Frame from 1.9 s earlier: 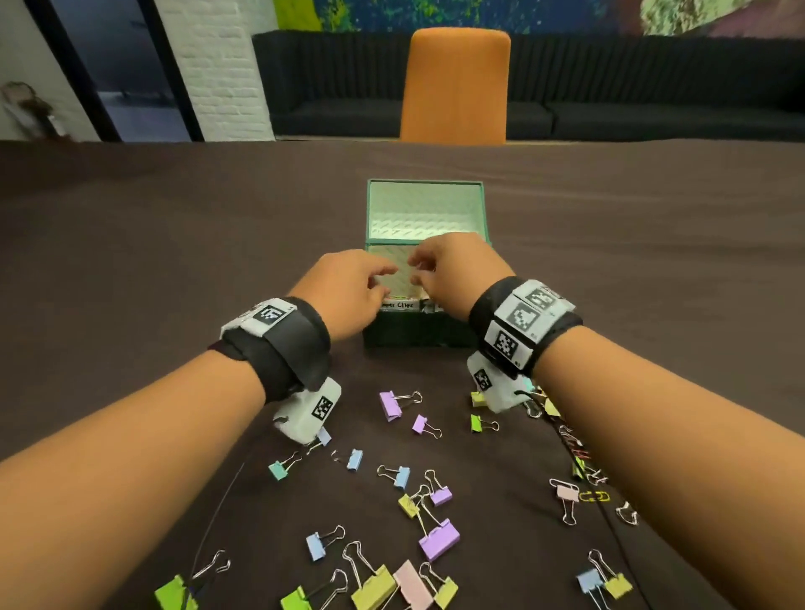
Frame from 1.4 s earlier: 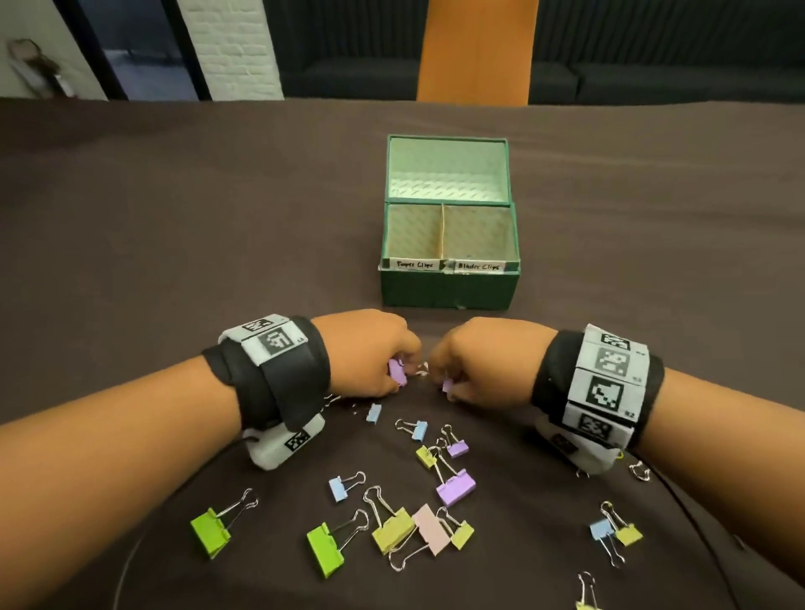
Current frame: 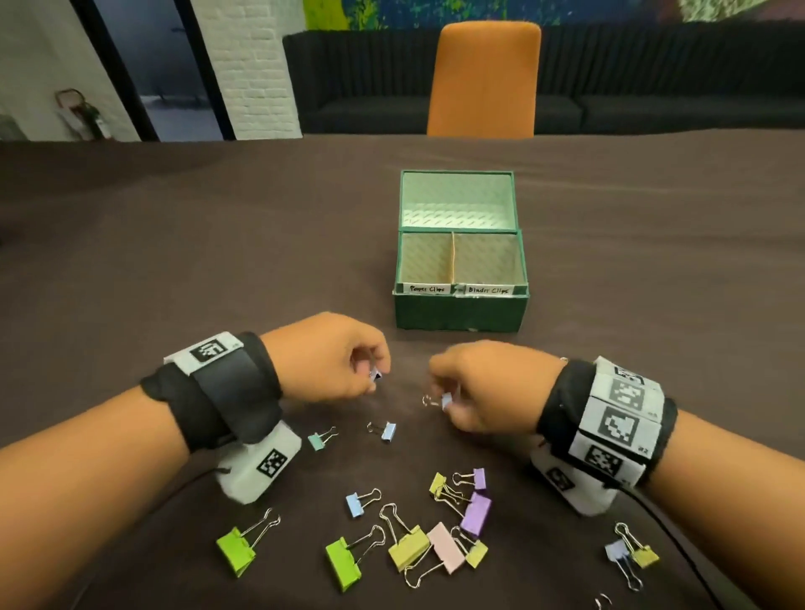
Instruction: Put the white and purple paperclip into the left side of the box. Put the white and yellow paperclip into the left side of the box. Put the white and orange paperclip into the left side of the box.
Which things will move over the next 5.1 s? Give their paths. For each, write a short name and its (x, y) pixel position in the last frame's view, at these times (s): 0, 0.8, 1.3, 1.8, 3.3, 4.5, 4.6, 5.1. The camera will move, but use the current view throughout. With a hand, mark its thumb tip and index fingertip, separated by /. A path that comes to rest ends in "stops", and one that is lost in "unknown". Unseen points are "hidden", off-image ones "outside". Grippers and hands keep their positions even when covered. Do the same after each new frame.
small blue binder clip: (389, 431) (389, 431) (389, 431) (389, 431) (388, 433) (335, 510) (362, 445) hidden
small teal binder clip: (317, 441) (332, 429) (383, 354) hidden hidden hidden hidden hidden
small purple binder clip: (479, 478) (479, 399) (479, 354) hidden hidden hidden hidden hidden
small yellow binder clip: (477, 553) (477, 553) (477, 553) (477, 553) (477, 553) (477, 553) (477, 553) (481, 532)
left hand: (368, 384)/(383, 375) (340, 455)/(340, 425) (376, 360)/(388, 360) (438, 284)/(443, 278) (408, 422)/(431, 390) (355, 548)/(382, 526) (368, 474)/(391, 459) (491, 259)/(478, 240)
right hand: (449, 406)/(439, 398) (469, 479)/(445, 463) (501, 356)/(486, 357) (475, 327)/(468, 313) (456, 524)/(428, 466) (475, 484)/(475, 448) (489, 563)/(480, 501) (495, 534)/(494, 529)

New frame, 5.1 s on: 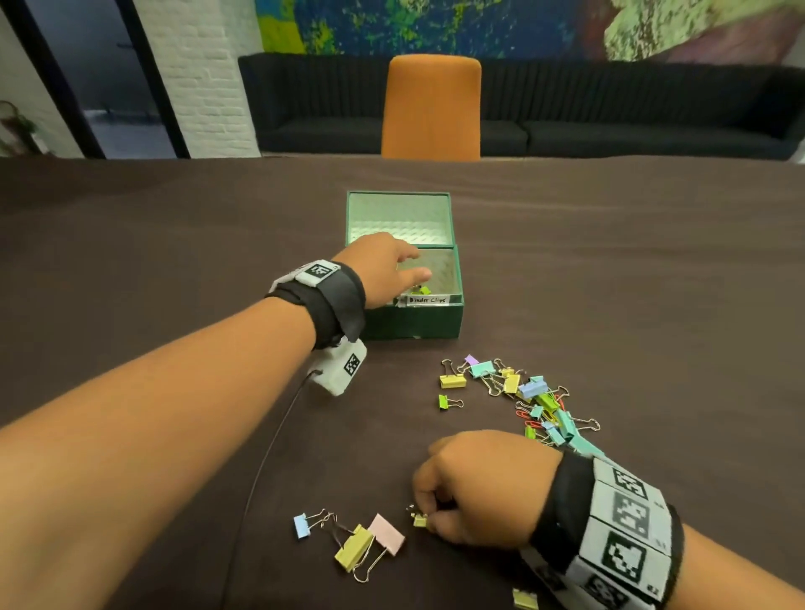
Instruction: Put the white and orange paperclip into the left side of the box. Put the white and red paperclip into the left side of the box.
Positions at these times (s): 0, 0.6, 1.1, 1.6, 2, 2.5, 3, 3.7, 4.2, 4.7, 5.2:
large yellow binder clip: (355, 547) (355, 547) (355, 547) (360, 582) (356, 576) (323, 548) (394, 273) hidden hidden hidden hidden
large pink binder clip: (386, 535) (386, 535) (386, 535) (406, 466) hidden hidden hidden hidden hidden hidden hidden
small yellow binder clip: (420, 519) (429, 403) hidden hidden hidden hidden hidden hidden hidden hidden hidden
small blue binder clip: (302, 526) (302, 526) (323, 523) (330, 545) (336, 552) hidden hidden hidden hidden hidden hidden
small pink binder clip: hidden hidden hidden hidden (520, 455) (520, 455) (520, 455) (520, 455) (520, 455) (472, 441) hidden
large teal binder clip: (586, 448) (586, 448) (586, 448) (586, 448) (586, 448) (586, 448) (586, 448) (586, 448) (584, 444) (611, 434) (546, 388)
left hand: (428, 271)/(417, 255) (318, 594)/(363, 489) (323, 523)/(355, 516) (362, 581)/(383, 526) outside/(378, 546) (311, 574)/(336, 547) (387, 281)/(403, 273) (461, 417)/(474, 409) (528, 463)/(537, 432) (486, 450)/(500, 444) (454, 400)/(429, 384)
right hand: (428, 516)/(428, 512) (406, 432)/(403, 402) (418, 493)/(384, 486) (421, 476)/(406, 471) (403, 276)/(424, 263) (470, 427)/(463, 404) (483, 497)/(463, 475) (556, 465)/(546, 460) (573, 469)/(571, 425) (586, 447)/(602, 437) (517, 517)/(541, 489)

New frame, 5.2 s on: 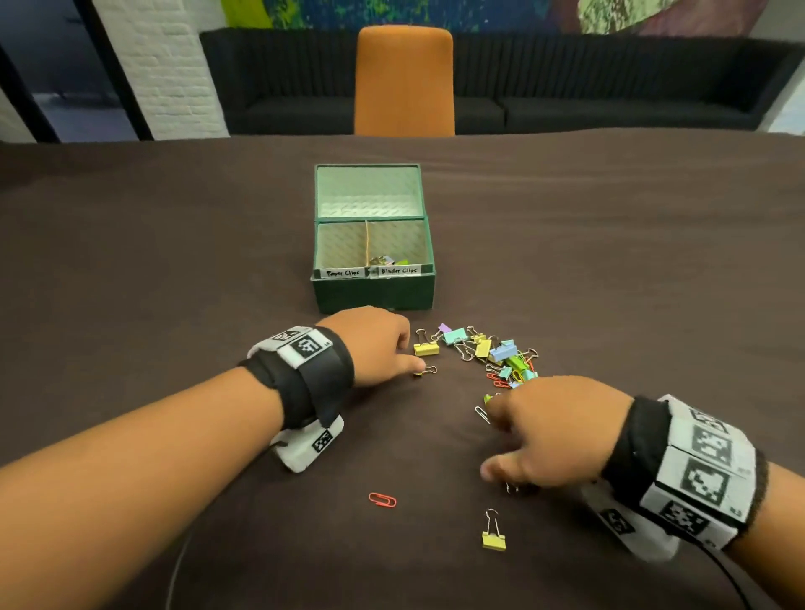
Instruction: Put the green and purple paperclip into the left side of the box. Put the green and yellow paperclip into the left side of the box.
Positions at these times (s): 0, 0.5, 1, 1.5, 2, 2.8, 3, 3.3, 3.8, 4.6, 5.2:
small green binder clip: (488, 399) (488, 399) (488, 399) (488, 399) (488, 399) (488, 399) (479, 389) (464, 373) hidden hidden hidden
medium teal binder clip: (455, 336) (455, 336) (455, 336) (455, 336) (455, 336) (455, 336) (455, 336) (455, 336) (455, 336) (455, 336) (434, 279)
medium yellow binder clip: (483, 347) (483, 347) (483, 347) (483, 347) (483, 347) (483, 347) (483, 347) (483, 347) (483, 347) (483, 347) (456, 298)
large teal binder clip: (512, 345) (452, 306) (399, 242) hidden hidden hidden hidden hidden hidden hidden hidden
left hand: (426, 364)/(402, 351) (395, 331)/(380, 322) (372, 240)/(375, 238) (395, 266)/(419, 244) (439, 540)/(444, 484) (489, 374)/(474, 379) (502, 399)/(487, 391) (464, 371)/(449, 364) (402, 233)/(391, 234) (410, 281)/(412, 274) (419, 339)/(420, 336)
right hand: (486, 466)/(509, 441) (430, 321)/(444, 319) (391, 224)/(408, 218) (479, 327)/(474, 326) (522, 494)/(525, 465) (595, 467)/(606, 450) (616, 457)/(609, 452) (599, 465)/(604, 448) (532, 357)/(522, 367) (450, 311)/(442, 306) (437, 287)/(443, 272)

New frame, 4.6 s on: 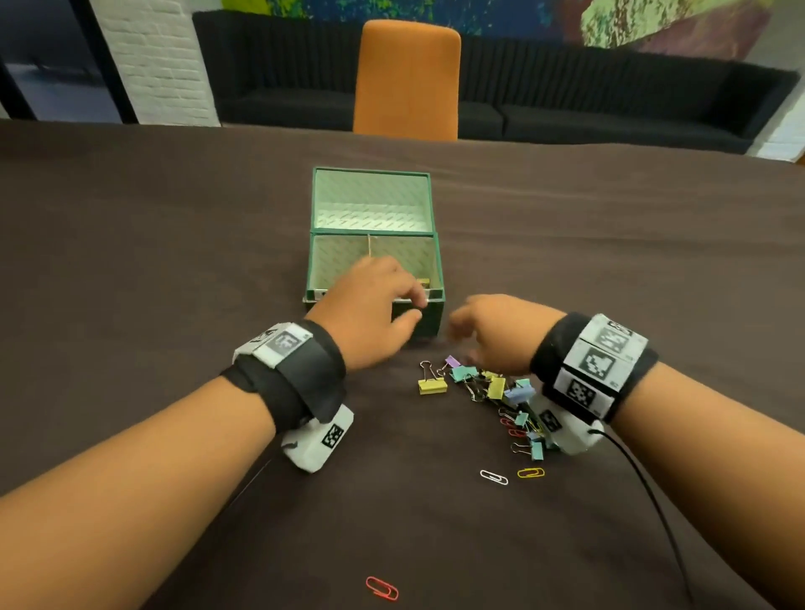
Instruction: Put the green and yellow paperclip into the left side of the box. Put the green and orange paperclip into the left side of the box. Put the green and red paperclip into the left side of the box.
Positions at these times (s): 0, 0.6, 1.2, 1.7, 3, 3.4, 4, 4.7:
white paperclip: (494, 477) (494, 477) (494, 477) (494, 477) hidden hidden (359, 561) hidden
medium yellow binder clip: (433, 386) (430, 377) (391, 237) hidden hidden hidden hidden hidden
medium teal binder clip: (464, 374) (446, 313) (421, 224) hidden hidden hidden hidden hidden
medium yellow binder clip: (496, 387) (471, 337) (430, 254) hidden hidden hidden hidden hidden
left hand: (418, 314)/(421, 306) (426, 381)/(426, 377) (385, 234)/(371, 259) (387, 301)/(395, 279) (397, 597)/(400, 584) outside/(388, 603) (380, 584)/(380, 583) (324, 255)/(335, 257)
right hand: (462, 349)/(451, 341) (449, 322)/(458, 306) (421, 230)/(430, 223) (458, 284)/(466, 282) (528, 462)/(529, 466) (526, 422)/(531, 427) (512, 436)/(501, 438) (373, 257)/(369, 255)

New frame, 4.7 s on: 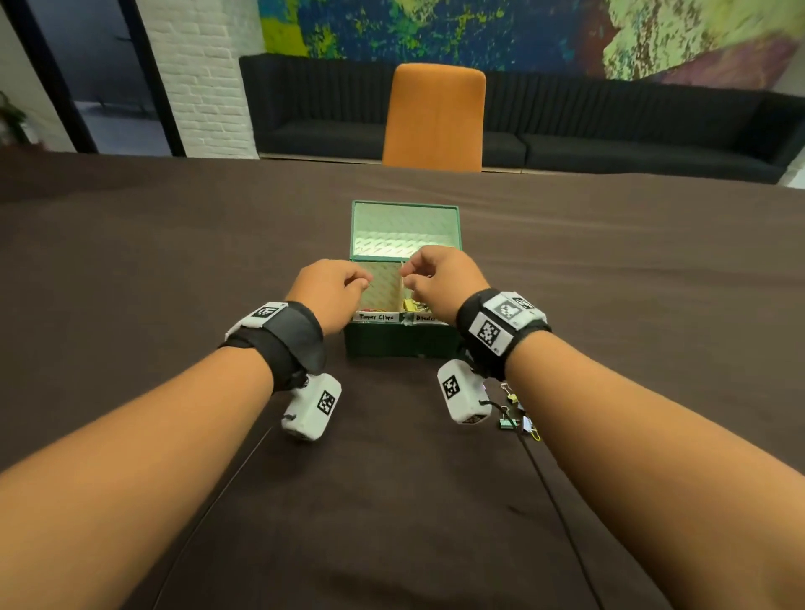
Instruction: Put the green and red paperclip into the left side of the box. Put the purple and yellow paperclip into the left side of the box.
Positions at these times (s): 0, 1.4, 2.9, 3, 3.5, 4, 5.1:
medium green binder clip: hidden hidden hidden hidden (589, 428) (536, 433) (495, 435)
left hand: (363, 279)/(372, 281) (482, 418)/(475, 408) (390, 292)/(392, 294) (385, 288)/(383, 289) (492, 424)/(503, 415) (562, 454)/(542, 442) (377, 434)/(384, 398)
right hand: (408, 281)/(404, 280) (551, 445)/(555, 451) (426, 297)/(424, 291) (400, 282)/(400, 278) (602, 421)/(611, 417) (627, 425)/(598, 416) (566, 385)/(555, 384)

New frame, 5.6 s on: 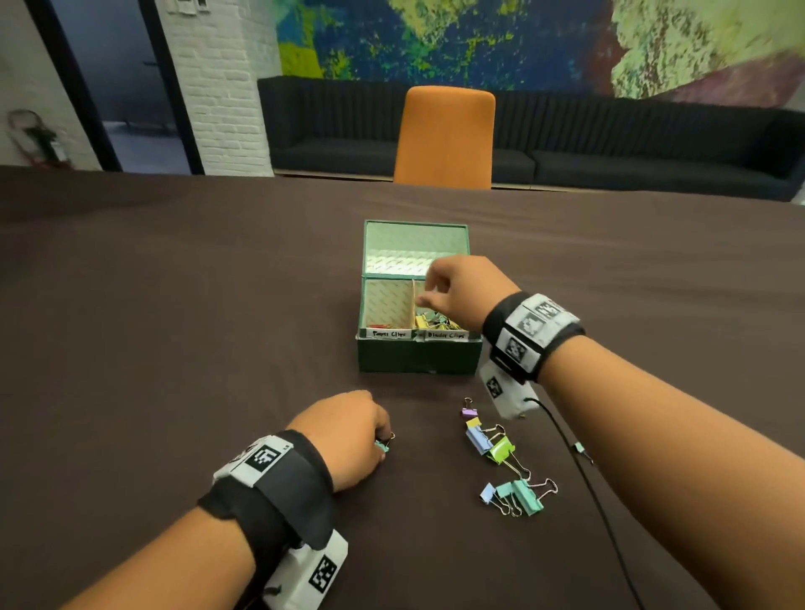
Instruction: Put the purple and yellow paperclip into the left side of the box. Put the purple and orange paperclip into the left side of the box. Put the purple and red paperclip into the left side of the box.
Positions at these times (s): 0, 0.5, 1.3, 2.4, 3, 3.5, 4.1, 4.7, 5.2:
medium blue binder clip: (479, 440) (479, 440) (479, 440) (461, 323) hidden hidden hidden hidden hidden
medium green binder clip: (502, 449) (502, 449) (502, 449) (509, 460) (461, 309) (460, 316) (459, 326) (459, 326) hidden
large teal binder clip: (527, 497) (527, 497) (527, 497) (527, 497) (527, 497) (527, 497) (524, 490) (452, 298) hidden
small teal binder clip: (504, 489) (504, 489) (504, 489) (504, 489) (504, 489) (504, 489) (504, 489) (516, 534) (459, 353)
small teal binder clip: (382, 445) (449, 307) hidden hidden hidden hidden hidden hidden hidden
small yellow binder clip: (473, 423) (473, 423) (473, 423) (473, 423) (461, 444) (479, 334) hidden hidden hidden
left hand: (387, 447)/(392, 433) (431, 300)/(433, 301) (484, 439)/(504, 415) (469, 327)/(473, 303) (441, 450)/(448, 439) (465, 338)/(467, 328) (513, 522)/(489, 484) (509, 533)/(511, 525) (455, 359)/(458, 358)
right hand: (415, 299)/(427, 295) (476, 420)/(467, 420) (517, 429)/(487, 411) (502, 487)/(504, 456) (461, 323)/(445, 307) (532, 498)/(506, 453) (521, 517)/(510, 481) (455, 311)/(449, 282) (582, 459)/(569, 453)

